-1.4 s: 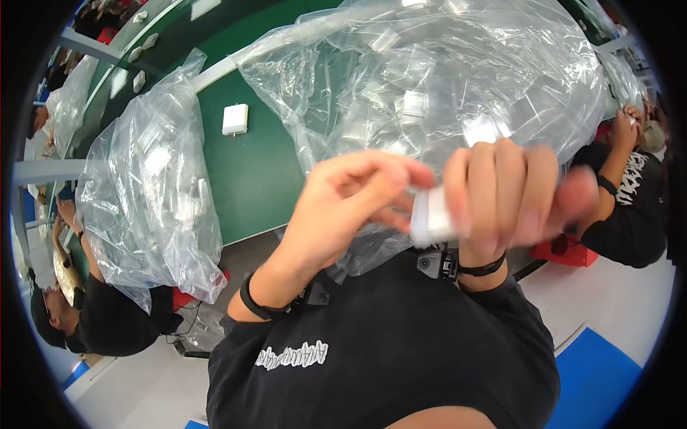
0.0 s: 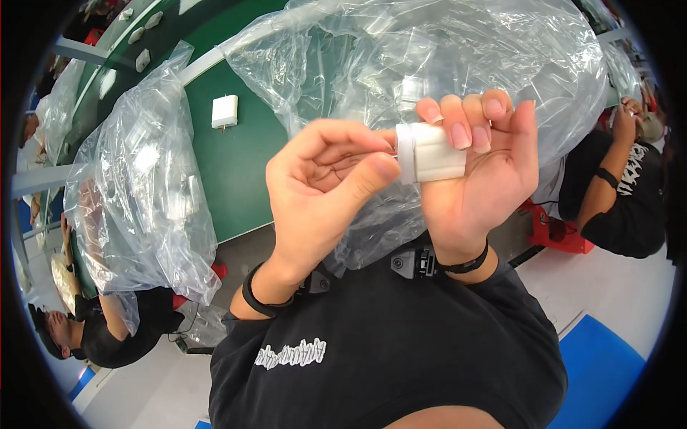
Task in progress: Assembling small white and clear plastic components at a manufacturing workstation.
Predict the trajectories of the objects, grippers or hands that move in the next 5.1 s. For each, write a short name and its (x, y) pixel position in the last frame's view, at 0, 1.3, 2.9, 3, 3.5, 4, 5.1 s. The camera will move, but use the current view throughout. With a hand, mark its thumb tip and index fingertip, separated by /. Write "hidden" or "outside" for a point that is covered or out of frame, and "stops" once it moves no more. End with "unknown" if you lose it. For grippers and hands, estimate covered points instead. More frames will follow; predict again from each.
white block component in clear case: (432, 152) (448, 169) (447, 187) (441, 196) (463, 198) (460, 188) (451, 171)
left hand: (390, 162)/(382, 134) (416, 200)/(389, 111) (410, 213)/(402, 160) (406, 219)/(400, 171) (431, 253)/(414, 146) (407, 229)/(384, 133) (408, 232)/(403, 95)
right hand: (531, 104)/(505, 121) (552, 118)/(518, 133) (564, 128)/(522, 135) (563, 137)/(513, 147) (572, 149)/(544, 168) (497, 271)/(518, 195) (439, 198)/(452, 195)

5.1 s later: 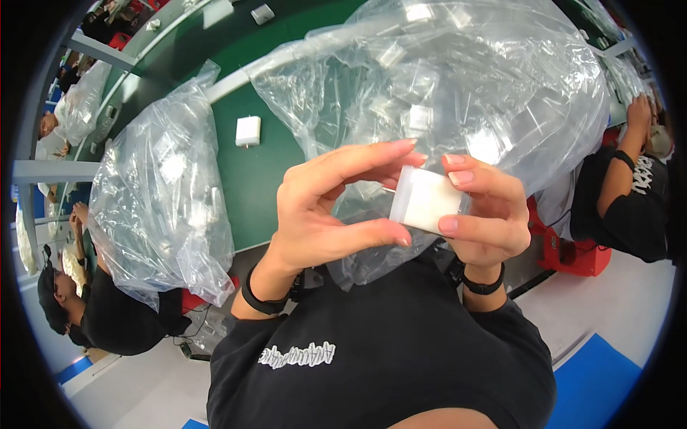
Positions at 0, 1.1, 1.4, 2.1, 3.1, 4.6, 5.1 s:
white block component in clear case: (429, 201) (261, 32) stops
white block component with cap: (248, 131) (264, 127) (442, 180) (447, 193) (408, 189) (372, 209) (389, 175)
clear plastic case: hidden hidden hidden hidden (355, 177) (367, 198) (386, 169)
left hand: (404, 252)/(400, 137) (277, 134)/(257, 113) (352, 114)/(362, 112) (345, 119)/(330, 95) (355, 190)/(328, 143) (378, 235)/(296, 134) (373, 194)/(361, 144)
right hand: (432, 223)/(441, 220) (405, 215)/(420, 174) (434, 195)/(466, 172) (443, 197)/(458, 162) (401, 196)/(416, 164) (393, 241)/(419, 161) (426, 156)/(414, 149)

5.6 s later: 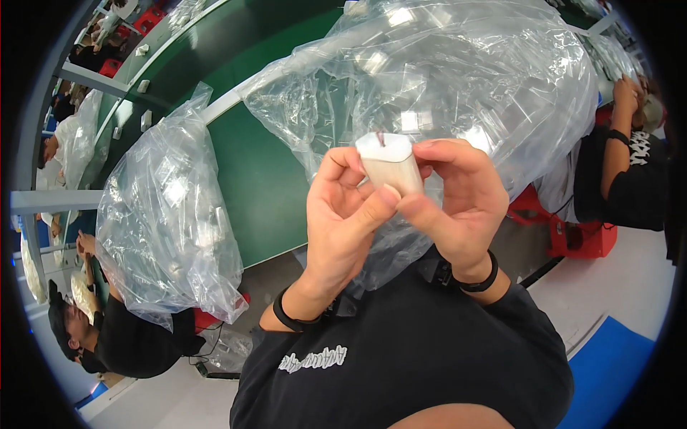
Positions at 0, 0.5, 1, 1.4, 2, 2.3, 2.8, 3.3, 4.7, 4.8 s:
white block component with cap: (389, 164) (430, 199) (424, 216) (430, 232) (432, 225) (432, 224) (425, 235) (419, 248) (439, 204) (445, 189)
clear plastic case: (393, 175) (436, 206) (437, 221) (439, 233) (436, 227) (439, 227) hidden hidden (445, 208) (450, 192)
left hand: (386, 181)/(368, 151) (413, 208)/(404, 168) (416, 228)/(410, 198) (401, 211)/(405, 178) (409, 228)/(400, 196) (415, 228)/(408, 197) (409, 236)/(412, 219) (407, 247)/(405, 231) (417, 217)/(406, 195) (423, 222)/(414, 185)
right hand: (411, 198)/(433, 141) (561, 176)/(510, 189) (542, 171)/(504, 220) (568, 181)/(498, 166) (569, 217)/(513, 234) (562, 201)/(514, 228) (544, 182)/(497, 240) (548, 209)/(489, 270) (528, 148)/(495, 181) (524, 132)/(502, 163)

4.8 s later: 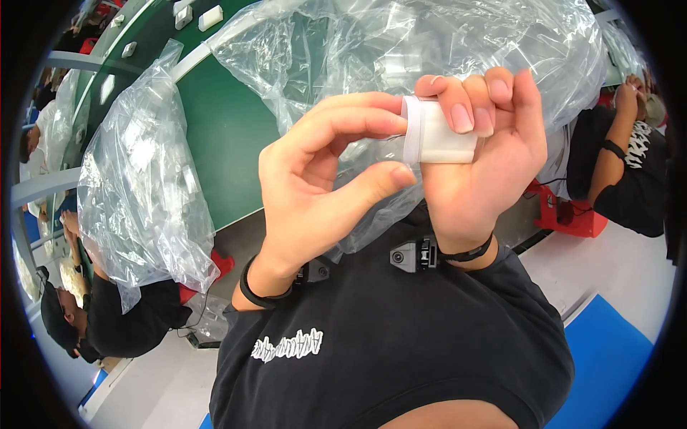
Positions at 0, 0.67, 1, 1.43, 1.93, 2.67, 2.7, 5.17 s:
white block component with cap: (438, 132) (443, 146) (452, 154) (439, 169) (452, 179) (424, 162) (424, 159) outside
clear plastic case: (444, 136) (453, 147) (460, 156) (448, 174) (460, 183) (436, 162) (436, 159) outside
left hand: (410, 172)/(399, 125) (407, 164)/(389, 102) (378, 155)/(344, 105) (410, 168)/(402, 146) (425, 230)/(420, 136) (401, 214)/(378, 106) (403, 216)/(381, 106) unknown
right hand: (536, 77)/(511, 105) (542, 74)/(493, 74) (568, 93)/(546, 99) (604, 155)/(550, 145) (600, 136)/(561, 147) (438, 236)/(475, 179) (433, 231)/(471, 178) unknown

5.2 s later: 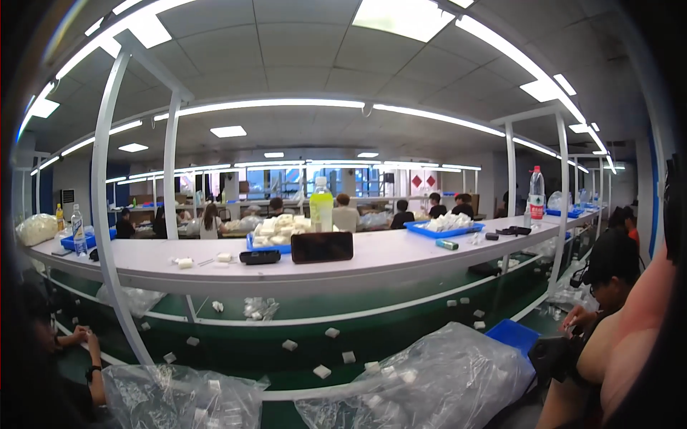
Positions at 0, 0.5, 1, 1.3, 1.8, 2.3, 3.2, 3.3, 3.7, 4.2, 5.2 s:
white block component with cap: (371, 367) (371, 367) (371, 367) (371, 367) (371, 367) (399, 351) (369, 367) (374, 385) outside (423, 425) outside

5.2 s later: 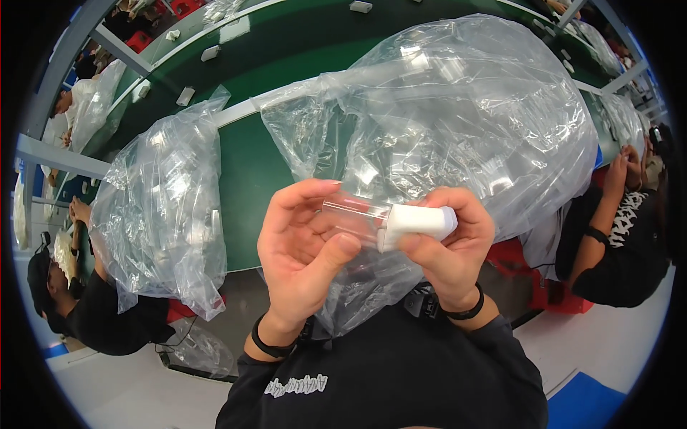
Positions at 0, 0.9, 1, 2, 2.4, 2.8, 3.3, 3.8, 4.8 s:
white block component with cap: (419, 225) (406, 244) (407, 241) (379, 257) (390, 223) (458, 264) (460, 266) (481, 264) (419, 282)
clear plastic case: (355, 220) (357, 228) (357, 227) (365, 255) (390, 224) (418, 259) (448, 262) (440, 265) (423, 270)
left hand: (358, 242)/(328, 179) (364, 242)/(347, 197) (366, 244)/(348, 200) (376, 315)/(327, 229) (390, 246)/(354, 180) (372, 242)/(363, 211) (422, 266)/(431, 239) (386, 243)/(382, 228) (402, 273)/(407, 248)
right hand: (405, 240)/(421, 204) (398, 234)/(396, 212) (398, 236)/(397, 214) (403, 296)/(438, 208) (405, 237)/(425, 203) (476, 270)/(434, 251) (560, 254)/(511, 286) (518, 273)/(451, 295) (539, 233)/(503, 267)

